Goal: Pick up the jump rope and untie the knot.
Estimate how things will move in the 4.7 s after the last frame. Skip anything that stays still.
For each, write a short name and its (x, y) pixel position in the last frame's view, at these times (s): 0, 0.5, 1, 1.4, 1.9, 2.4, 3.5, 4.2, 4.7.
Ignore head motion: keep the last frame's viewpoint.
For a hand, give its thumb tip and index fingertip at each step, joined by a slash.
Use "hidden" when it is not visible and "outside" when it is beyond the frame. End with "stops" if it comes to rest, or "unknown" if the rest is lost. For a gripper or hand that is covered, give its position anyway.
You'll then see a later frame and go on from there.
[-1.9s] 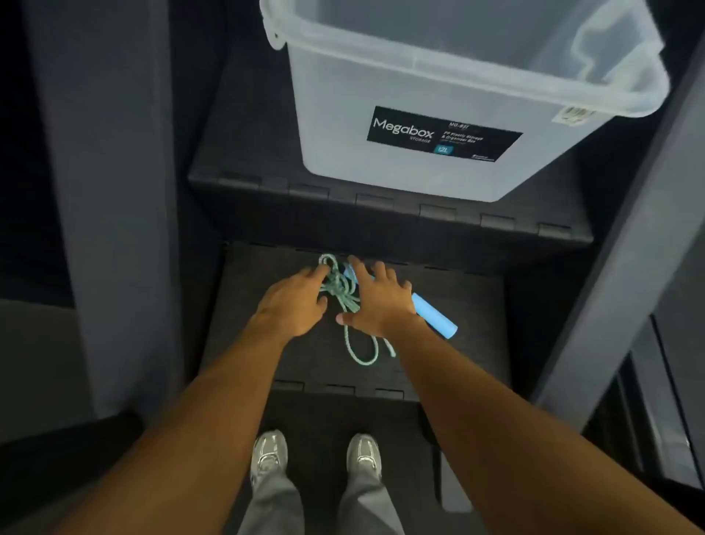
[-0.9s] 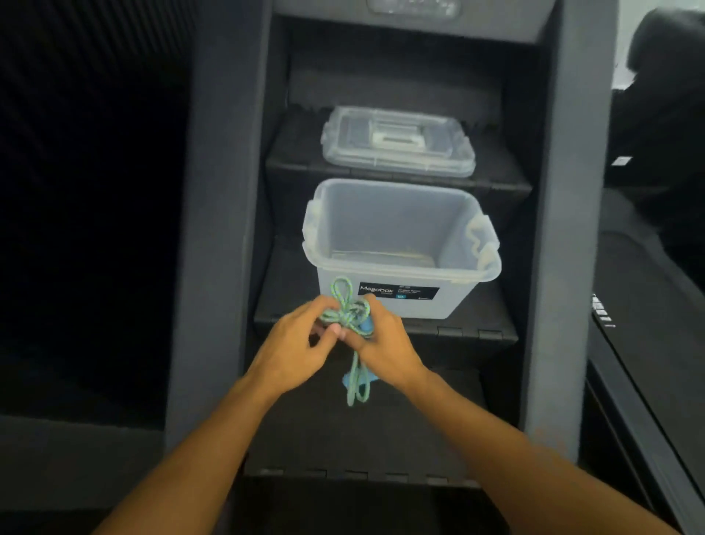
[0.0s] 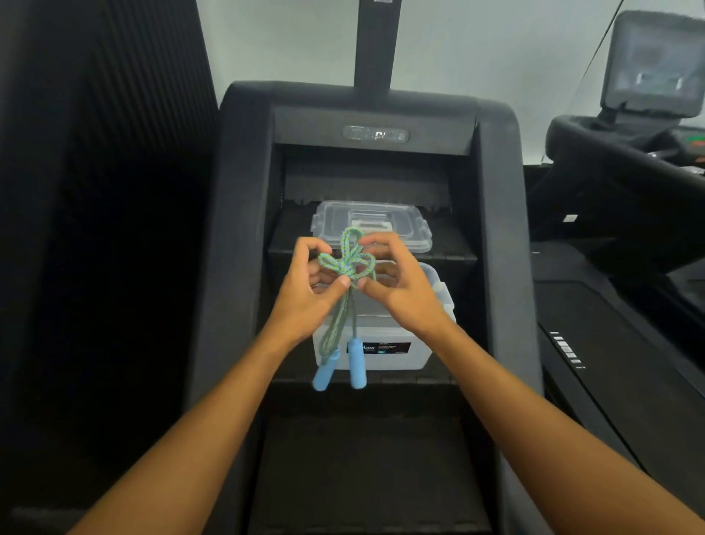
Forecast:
green jump rope with blue handles: (345, 296) (356, 309) (372, 316) (372, 324) (372, 336) (361, 343) (373, 317) (372, 321) (368, 320)
left hand: (346, 281)/(332, 257) (353, 291)/(345, 262) (362, 296)/(349, 280) (371, 298)/(375, 281) (364, 316)/(357, 306) (366, 322)/(361, 313) (367, 309)/(354, 279) (377, 307)/(352, 280) (357, 295)/(345, 269)
right hand: (358, 281)/(360, 245) (372, 279)/(365, 267) (369, 294)/(371, 273) (373, 295)/(375, 280) (367, 313)/(369, 303) (373, 319)/(370, 316) (376, 298)/(387, 279) (384, 291)/(382, 281) (381, 294)/(376, 281)

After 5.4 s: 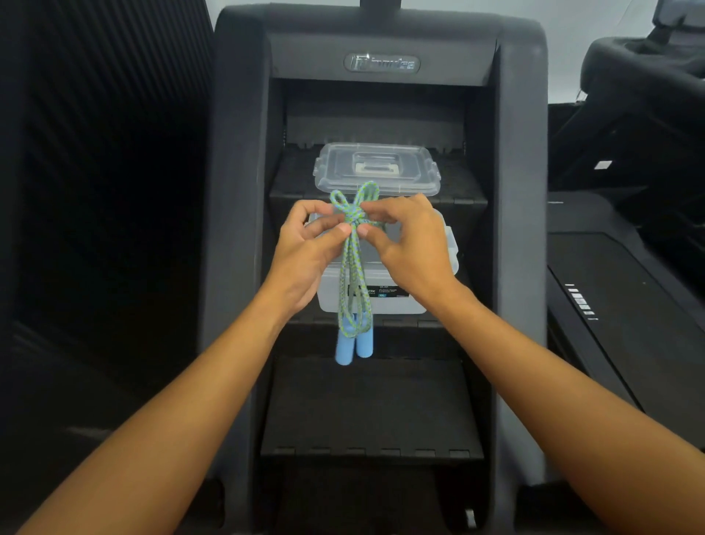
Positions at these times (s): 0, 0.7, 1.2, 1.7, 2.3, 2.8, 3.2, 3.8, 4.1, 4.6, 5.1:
green jump rope with blue handles: (352, 263) (369, 272) (354, 279) (359, 271) (358, 273) (350, 269) (362, 258) (361, 264) stops
left hand: (350, 231)/(335, 216) (353, 235)/(354, 229) (349, 234)/(354, 233) (346, 230)/(346, 232) (351, 226)/(353, 231) (346, 222)/(350, 223) (355, 233)/(354, 219) (357, 231)/(354, 234) (356, 239)/(352, 240) (353, 230)/(356, 232) (350, 231)/(352, 237)
right hand: (359, 227)/(361, 207) (370, 239)/(370, 240) (371, 235)/(372, 236) (360, 241)/(362, 241) (364, 233)/(368, 242) (361, 240)/(367, 236) (367, 229)/(374, 226) (373, 227)/(378, 225) (373, 238)/(379, 238) (373, 233)/(373, 226) (368, 233)/(367, 224)

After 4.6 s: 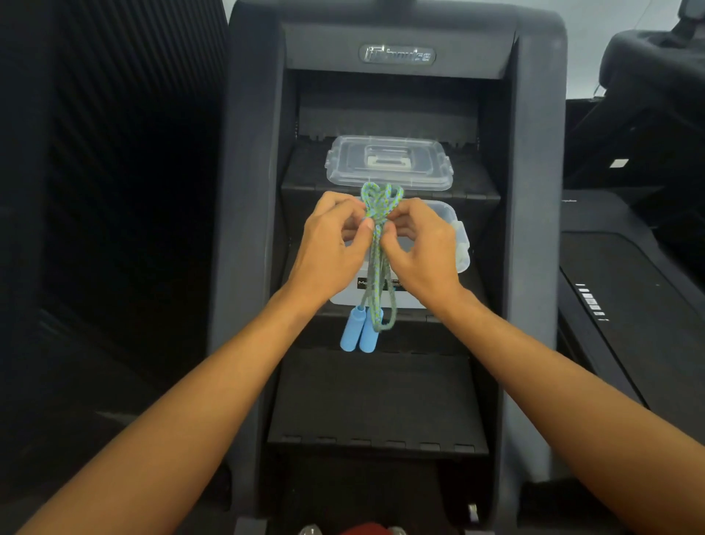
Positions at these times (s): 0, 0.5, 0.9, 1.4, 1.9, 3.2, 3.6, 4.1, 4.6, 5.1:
green jump rope with blue handles: (376, 260) (376, 258) (371, 260) (376, 259) (373, 257) (367, 247) (370, 251) (364, 245) stops
left hand: (367, 222)/(370, 223) (364, 222)/(366, 228) (363, 222)/(364, 227) (362, 223)/(362, 226) (355, 221)/(351, 228) (361, 229)/(348, 215) (369, 231)/(367, 214) (365, 228)/(364, 214) (364, 232)/(364, 218) (360, 228)/(365, 208)
right hand: (387, 224)/(387, 218) (382, 224)/(382, 216) (380, 225)/(381, 219) (382, 229)/(380, 219) (388, 229)/(394, 228) (382, 234)/(384, 215) (382, 230)/(398, 202) (384, 230)/(390, 216) (386, 200)/(379, 198) (395, 189)/(382, 193)

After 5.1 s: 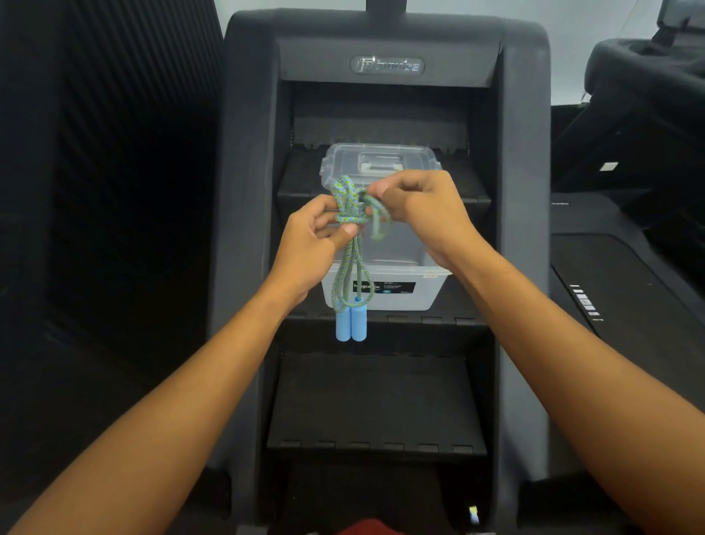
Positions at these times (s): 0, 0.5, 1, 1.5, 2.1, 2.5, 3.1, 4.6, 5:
green jump rope with blue handles: (354, 247) (355, 244) (348, 243) (356, 249) (355, 251) (357, 255) (359, 253) (373, 243) (368, 230)
left hand: (353, 231)/(357, 212) (351, 229)/(358, 206) (351, 228)/(356, 208) (355, 228)/(362, 209) (358, 233)/(364, 213) (362, 235)/(370, 213) (365, 232)/(365, 217) (356, 212)/(360, 200) (367, 212)/(362, 198)
right hand: (385, 193)/(373, 196) (388, 212)/(367, 194) (383, 197)/(366, 204) (390, 217)/(378, 205) (375, 238)/(367, 220) (389, 226)/(377, 214) (420, 220)/(420, 193) (382, 225)/(378, 193) (374, 212)/(389, 184)

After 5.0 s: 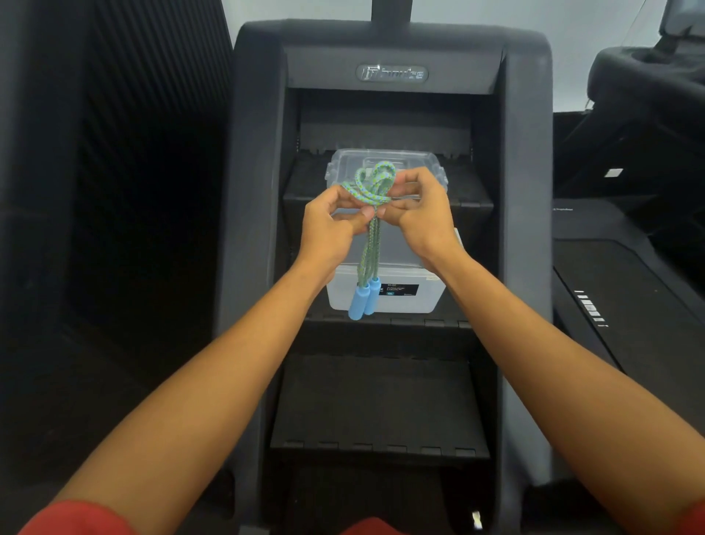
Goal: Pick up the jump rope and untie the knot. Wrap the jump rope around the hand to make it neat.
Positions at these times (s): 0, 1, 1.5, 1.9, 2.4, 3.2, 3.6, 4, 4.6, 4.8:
green jump rope with blue handles: (372, 232) (367, 241) (368, 215) (352, 234) (356, 266) (355, 300) (358, 324) (354, 320) (361, 330) (358, 325)
left hand: (371, 214)/(366, 201) (370, 197)/(373, 190) (368, 165)/(372, 162) (350, 179)/(352, 181) (333, 244)/(349, 251) (350, 165)/(372, 180) (352, 174)/(374, 184) (360, 182)/(380, 197) (380, 216)/(406, 197) (372, 214)/(397, 178)
right hand: (378, 214)/(392, 187) (401, 199)/(390, 191) (386, 246)/(353, 259) (348, 291)/(339, 286) (354, 223)/(337, 197) (378, 291)/(373, 290) (362, 266)/(370, 228) (369, 198)/(358, 201) (364, 206)/(361, 215) (360, 228)/(349, 231)

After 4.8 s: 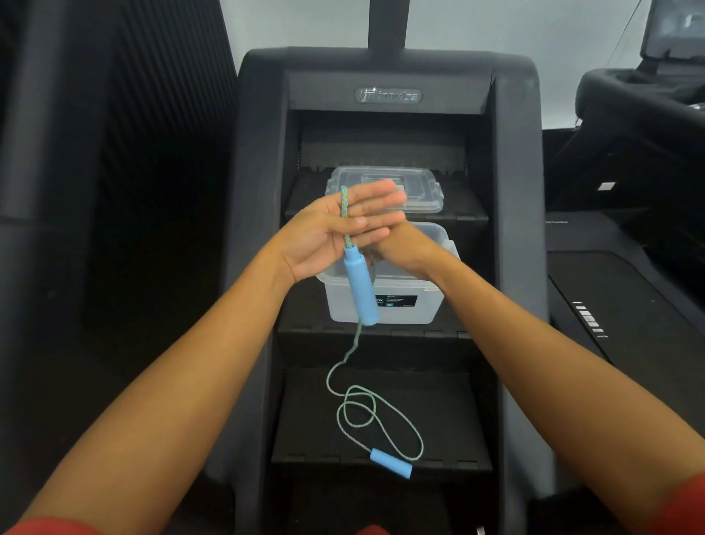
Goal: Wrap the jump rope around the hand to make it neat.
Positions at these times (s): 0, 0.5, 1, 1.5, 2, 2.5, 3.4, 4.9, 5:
green jump rope with blue handles: (359, 333) (362, 333) (359, 293) (361, 293) (354, 286) (351, 285) (355, 282) stops
left hand: (371, 227)/(394, 193) (348, 219)/(369, 219) (346, 208)/(379, 244) (376, 234)/(398, 229) (339, 182)/(387, 208) (331, 187)/(390, 240) (341, 184)/(397, 220) (338, 176)/(406, 240) (336, 173)/(411, 234)
right hand: (359, 240)/(349, 243) (344, 247)/(349, 258) (351, 209)/(358, 219) (357, 221)/(356, 228) (349, 266)/(348, 277) (349, 255)/(363, 265) (362, 266)/(357, 261) (360, 209)/(362, 218) (367, 221)/(360, 227)

